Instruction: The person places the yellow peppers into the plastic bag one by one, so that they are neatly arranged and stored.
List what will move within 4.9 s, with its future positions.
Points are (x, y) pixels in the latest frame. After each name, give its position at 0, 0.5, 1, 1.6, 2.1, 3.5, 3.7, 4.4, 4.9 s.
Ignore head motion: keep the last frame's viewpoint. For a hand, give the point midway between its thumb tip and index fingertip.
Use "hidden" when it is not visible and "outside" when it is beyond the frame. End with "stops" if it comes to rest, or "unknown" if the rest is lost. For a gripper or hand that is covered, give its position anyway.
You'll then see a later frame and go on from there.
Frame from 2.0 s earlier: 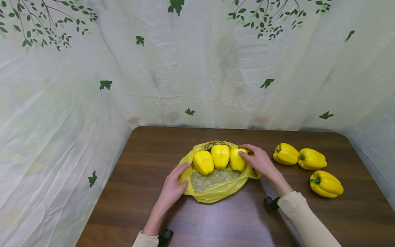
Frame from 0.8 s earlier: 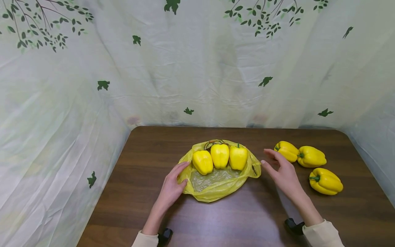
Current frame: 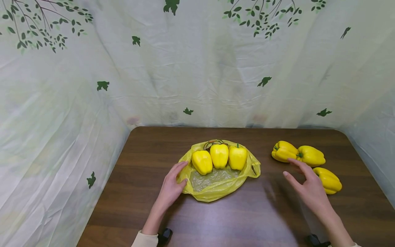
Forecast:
yellow bell pepper: (328, 180) (328, 180) (328, 180) (328, 180) (325, 180) (322, 185) (321, 185) (315, 182) (311, 181)
right hand: (280, 166) (294, 172) (312, 175) (318, 175) (318, 175) (317, 178) (316, 179) (311, 177) (307, 177)

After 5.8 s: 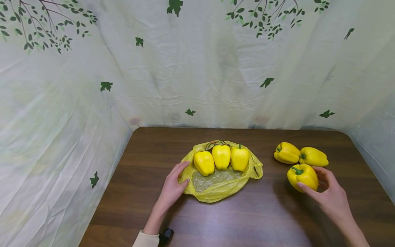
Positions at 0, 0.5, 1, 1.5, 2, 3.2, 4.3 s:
yellow bell pepper: (302, 178) (296, 177) (289, 175) (283, 173) (275, 171) (251, 169) (233, 170)
right hand: (301, 174) (294, 174) (287, 172) (283, 171) (274, 170) (251, 168) (231, 169)

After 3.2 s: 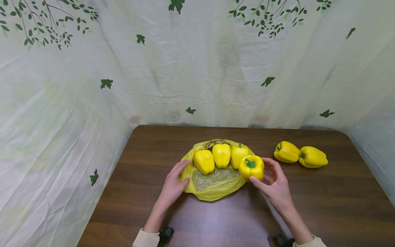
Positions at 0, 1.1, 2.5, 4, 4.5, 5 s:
yellow bell pepper: (251, 168) (233, 169) (222, 171) (212, 178) (208, 181) (205, 180)
right hand: (251, 167) (232, 167) (219, 167) (210, 172) (205, 173) (202, 175)

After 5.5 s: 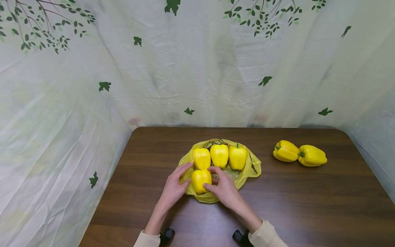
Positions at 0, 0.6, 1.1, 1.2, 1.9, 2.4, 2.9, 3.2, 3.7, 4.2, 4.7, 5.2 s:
right hand: (200, 176) (202, 176) (211, 177) (213, 178) (232, 177) (247, 174) (261, 171) (268, 169) (277, 163) (281, 156) (281, 151) (278, 148)

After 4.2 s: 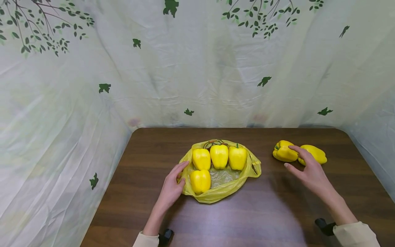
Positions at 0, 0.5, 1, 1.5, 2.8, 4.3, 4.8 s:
yellow bell pepper: (285, 151) (285, 151) (284, 150) (282, 150) (278, 155) (267, 162) (262, 163)
right hand: (281, 156) (280, 151) (277, 148) (276, 148) (274, 153) (266, 159) (260, 159)

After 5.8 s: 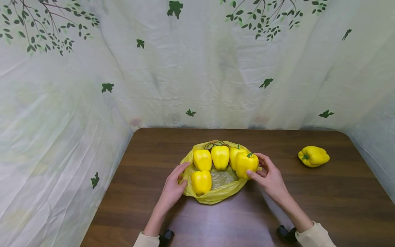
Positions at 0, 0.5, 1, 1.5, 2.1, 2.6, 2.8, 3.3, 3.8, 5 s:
yellow bell pepper: (247, 165) (239, 167) (231, 169) (225, 171) (224, 174) (222, 177) stops
right hand: (244, 162) (237, 164) (228, 165) (223, 168) (220, 172) (219, 174) (218, 175) (218, 176) (217, 175) (223, 175)

